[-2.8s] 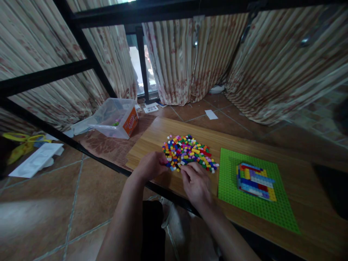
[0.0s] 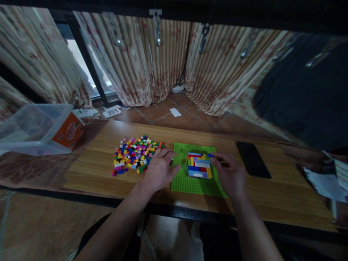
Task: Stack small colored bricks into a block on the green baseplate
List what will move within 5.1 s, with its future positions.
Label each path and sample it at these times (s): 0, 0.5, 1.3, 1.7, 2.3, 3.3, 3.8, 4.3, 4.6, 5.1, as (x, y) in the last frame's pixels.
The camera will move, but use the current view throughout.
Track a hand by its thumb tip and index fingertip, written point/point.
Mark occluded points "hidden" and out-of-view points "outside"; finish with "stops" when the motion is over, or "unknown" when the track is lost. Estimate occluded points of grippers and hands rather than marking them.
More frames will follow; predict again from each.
small blue brick: (210, 156) (196, 162) (199, 162) (198, 162) (197, 162) hidden hidden hidden hidden hidden
small light pink brick: hidden hidden hidden hidden hidden hidden hidden hidden (145, 151) (166, 157)
left hand: (178, 166)/(178, 157) (188, 170)/(190, 161) (193, 173)/(197, 164) (193, 172)/(196, 163) (182, 166)/(186, 159) (149, 165)/(157, 161) (138, 159)/(147, 151) (140, 155)/(145, 151) (145, 151)/(148, 150) (167, 158)/(168, 158)
right hand: (213, 158)/(210, 156) (200, 163)/(195, 161) (205, 159)/(204, 157) (202, 159)/(202, 157) (205, 157)/(204, 155) (169, 166)/(165, 156) (162, 167)/(159, 159) (160, 168)/(156, 164) (162, 166)/(157, 161) (165, 161)/(164, 156)

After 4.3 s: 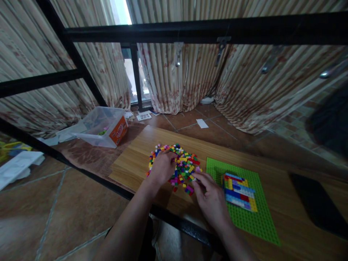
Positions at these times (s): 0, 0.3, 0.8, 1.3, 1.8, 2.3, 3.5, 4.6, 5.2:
small light pink brick: hidden (180, 160) (205, 172) (208, 175) (231, 175) (242, 179) (229, 176) stops
left hand: (173, 162)/(178, 159) (180, 159)/(182, 159) (208, 174)/(206, 173) (210, 175)/(205, 177) (189, 162)/(192, 162) (182, 162)/(187, 162) (226, 190)/(229, 177) (227, 196)/(227, 178) (229, 194)/(229, 182)
right hand: (195, 182)/(190, 176) (197, 180)/(192, 173) (203, 176)/(202, 170) (205, 178)/(203, 174) (230, 178)/(228, 173) (246, 180)/(242, 179) (231, 179)/(230, 179) (231, 175)/(233, 174) (230, 175)/(230, 174)

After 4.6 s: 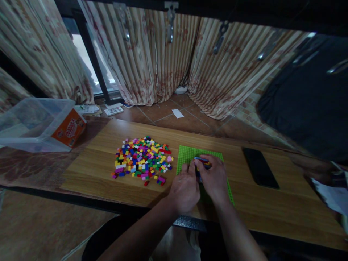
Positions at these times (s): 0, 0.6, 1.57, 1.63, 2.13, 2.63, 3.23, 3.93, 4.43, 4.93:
narrow yellow brick: hidden hidden hidden hidden hidden (174, 153) (192, 167) (164, 158) hidden hidden
left hand: (195, 179)/(196, 163) (196, 177)/(197, 166) (153, 149)/(155, 143) (153, 149)/(155, 144) (156, 151)/(159, 150) (174, 156)/(174, 154) (191, 170)/(193, 171) (166, 157)/(168, 157) (122, 149)/(125, 149) (126, 166)/(117, 167)
right hand: (198, 160)/(200, 158) (197, 160)/(198, 158) (199, 161)/(198, 158) (198, 161)/(198, 158) (200, 160)/(199, 158) (213, 156)/(209, 156) (212, 157)/(208, 156) (210, 158)/(207, 159) stops

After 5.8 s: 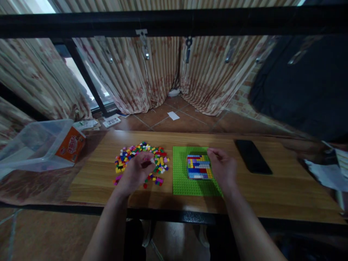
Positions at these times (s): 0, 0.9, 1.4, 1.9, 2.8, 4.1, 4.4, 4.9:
small white brick: (152, 160) (188, 165) stops
left hand: (156, 165)/(155, 160) (189, 171)/(189, 154) (190, 172)/(188, 152) (189, 171)/(188, 151) (160, 156)/(161, 149) (150, 160)/(157, 155) (164, 156)/(167, 155) (159, 157)/(162, 157)
right hand: (210, 150)/(206, 152) (208, 152)/(203, 153) (196, 157)/(196, 152) (190, 161)/(193, 154) (216, 148)/(212, 150) (214, 150)/(213, 152) (213, 150)/(213, 152) (216, 149)/(215, 151)

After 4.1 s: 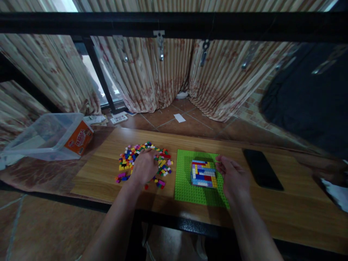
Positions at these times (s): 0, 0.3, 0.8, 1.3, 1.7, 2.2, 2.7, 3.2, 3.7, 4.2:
long red brick: (167, 157) (167, 155) (168, 152) (169, 149) (196, 167) (208, 169) (210, 174) stops
left hand: (153, 160)/(161, 156) (168, 158)/(171, 157) (163, 158)/(166, 159) (171, 152)/(171, 151) (196, 163)/(192, 159) (206, 170)/(202, 169) (195, 162)/(195, 158) (202, 168)/(201, 161) stops
right hand: (221, 157)/(220, 159) (220, 158)/(220, 160) (224, 157)/(223, 159) (224, 156)/(221, 159) (212, 161)/(210, 160) (207, 173)/(203, 169) (216, 175)/(216, 173) (215, 175)/(214, 173) (217, 172)/(217, 171) (215, 170)/(217, 174)

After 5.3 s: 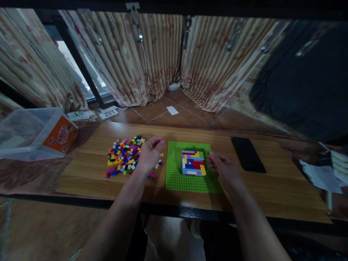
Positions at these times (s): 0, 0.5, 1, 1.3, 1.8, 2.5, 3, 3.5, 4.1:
yellow brick: hidden hidden hidden hidden (174, 153) (194, 154) (201, 159) stops
left hand: (166, 142)/(166, 140) (158, 144)/(158, 143) (142, 163)/(149, 157) (143, 165)/(150, 162) (176, 161)/(174, 153) (193, 162)/(194, 154) (183, 155)/(185, 152) stops
right hand: (209, 153)/(207, 160) (200, 158)/(202, 160) (203, 156)/(203, 161) (204, 155)/(203, 161) (202, 151)/(200, 152) (196, 157)/(193, 156) (205, 160)/(202, 159) (203, 160)/(200, 160) (207, 154)/(206, 155)

